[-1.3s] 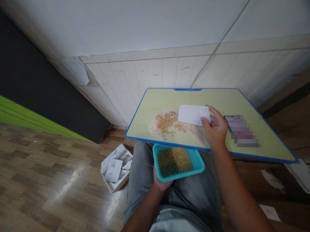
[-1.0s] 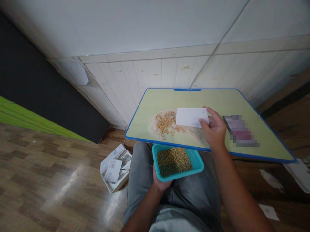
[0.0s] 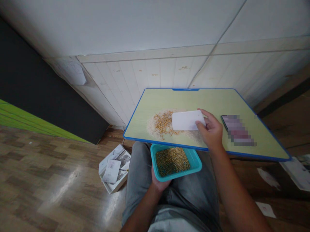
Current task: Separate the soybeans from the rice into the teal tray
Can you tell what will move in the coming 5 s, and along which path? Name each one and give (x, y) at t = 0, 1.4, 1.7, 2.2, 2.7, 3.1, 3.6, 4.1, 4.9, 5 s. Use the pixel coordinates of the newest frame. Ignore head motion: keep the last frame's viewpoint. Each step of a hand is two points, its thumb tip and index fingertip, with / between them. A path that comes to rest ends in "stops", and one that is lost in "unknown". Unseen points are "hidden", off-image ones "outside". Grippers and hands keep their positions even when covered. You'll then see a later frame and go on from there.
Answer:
white plastic card: (188, 121) (191, 121) (190, 122) (188, 122) (194, 126) (193, 129) (185, 127) (185, 128) (203, 116) (203, 115)
right hand: (195, 122)/(197, 111) (197, 122)/(200, 111) (196, 122)/(198, 112) (193, 123)/(196, 112) (202, 124)/(202, 114) (202, 124)/(200, 115) (193, 124)/(193, 115) (193, 124)/(193, 116) (212, 117)/(217, 109) (211, 117)/(216, 109)

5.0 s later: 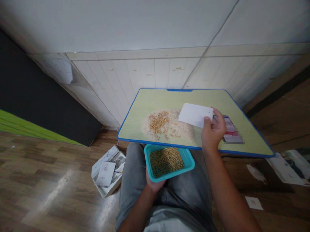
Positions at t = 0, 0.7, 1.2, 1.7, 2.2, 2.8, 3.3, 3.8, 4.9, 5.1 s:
white plastic card: (196, 115) (188, 119) (187, 117) (188, 117) (194, 112) (188, 113) (187, 112) (189, 112) (186, 115) (185, 116)
right hand: (204, 117)/(209, 109) (196, 117)/(199, 110) (194, 118)/(198, 109) (194, 118)/(198, 109) (198, 119)/(207, 108) (195, 119)/(198, 108) (194, 119)/(197, 108) (196, 119)/(199, 108) (194, 119)/(197, 109) (194, 119)/(196, 109)

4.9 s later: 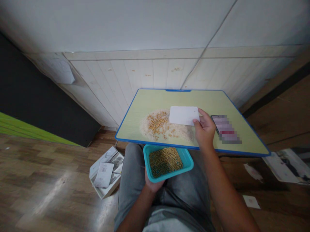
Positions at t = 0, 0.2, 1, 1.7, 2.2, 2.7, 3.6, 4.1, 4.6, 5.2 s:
white plastic card: (184, 115) (183, 117) (181, 119) (176, 126) (176, 129) (175, 125) (173, 128) (173, 128) (173, 129) (188, 123)
right hand: (192, 119)/(195, 109) (191, 119)/(194, 110) (190, 121)/(191, 112) (185, 125)/(185, 116) (184, 126)/(184, 118) (184, 125)/(184, 116) (181, 126)/(181, 118) (181, 127)/(181, 119) (182, 127)/(181, 119) (198, 121)/(198, 114)

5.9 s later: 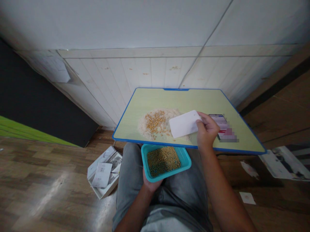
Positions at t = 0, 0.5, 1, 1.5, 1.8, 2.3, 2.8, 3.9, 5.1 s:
white plastic card: (186, 124) (183, 126) (185, 123) (185, 122) (183, 123) (178, 126) (173, 126) (174, 127) (179, 129)
right hand: (195, 120)/(195, 114) (193, 121)/(191, 115) (195, 120)/(195, 114) (195, 119)/(194, 113) (193, 120)/(192, 114) (187, 120)/(187, 115) (182, 123)/(182, 117) (182, 124)/(184, 120) (186, 135)/(194, 137)

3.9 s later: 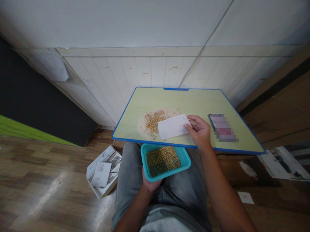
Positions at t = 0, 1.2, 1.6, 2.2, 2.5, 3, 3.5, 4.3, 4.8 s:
white plastic card: (174, 127) (179, 129) (171, 135) (171, 136) (172, 137) (169, 139) (169, 138) (175, 138) (180, 133)
left hand: (152, 162)/(154, 156) (148, 157)/(155, 149) unknown
right hand: (182, 124)/(183, 120) (185, 135)/(193, 137) (178, 141)/(186, 147) (178, 140)/(186, 145) (179, 141)/(187, 146) (177, 142)/(185, 146) (177, 141)/(186, 146) (185, 143)/(187, 139) (191, 140)/(192, 129)

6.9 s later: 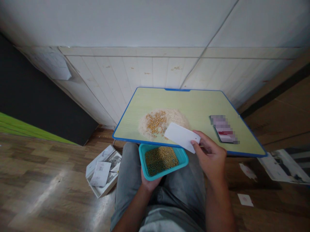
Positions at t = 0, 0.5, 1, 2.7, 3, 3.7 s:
white plastic card: (182, 137) (183, 137) (181, 138) (174, 140) (179, 137) (181, 138)
right hand: (192, 141)/(191, 132) (193, 141)/(192, 132) (191, 141)/(190, 133) (185, 143)/(181, 136) (189, 141)/(189, 133) (191, 142)/(191, 133)

